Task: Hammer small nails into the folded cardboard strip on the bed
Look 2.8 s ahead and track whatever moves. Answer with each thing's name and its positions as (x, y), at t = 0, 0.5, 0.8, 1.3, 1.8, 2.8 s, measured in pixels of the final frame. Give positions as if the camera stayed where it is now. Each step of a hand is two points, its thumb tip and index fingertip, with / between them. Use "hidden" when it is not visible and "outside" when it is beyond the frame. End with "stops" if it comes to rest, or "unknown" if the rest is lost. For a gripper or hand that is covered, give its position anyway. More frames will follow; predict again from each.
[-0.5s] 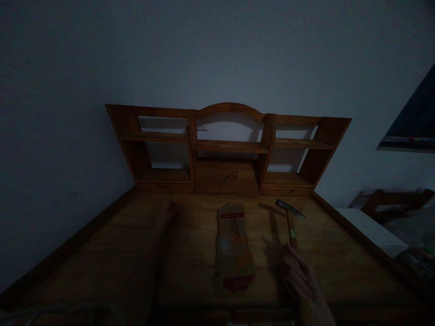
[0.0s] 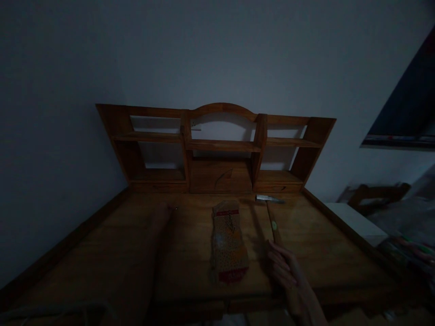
small metal nail: hidden (175, 200) (177, 195) (191, 195) (229, 221) (231, 232)
right hand: (274, 245)/(278, 256) (276, 245)/(286, 261) stops

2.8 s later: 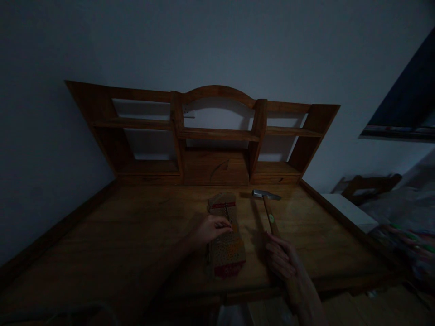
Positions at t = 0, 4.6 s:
hammer with wooden handle: (274, 227) (255, 243)
right hand: (272, 236)/(285, 253) (267, 279)/(265, 272)

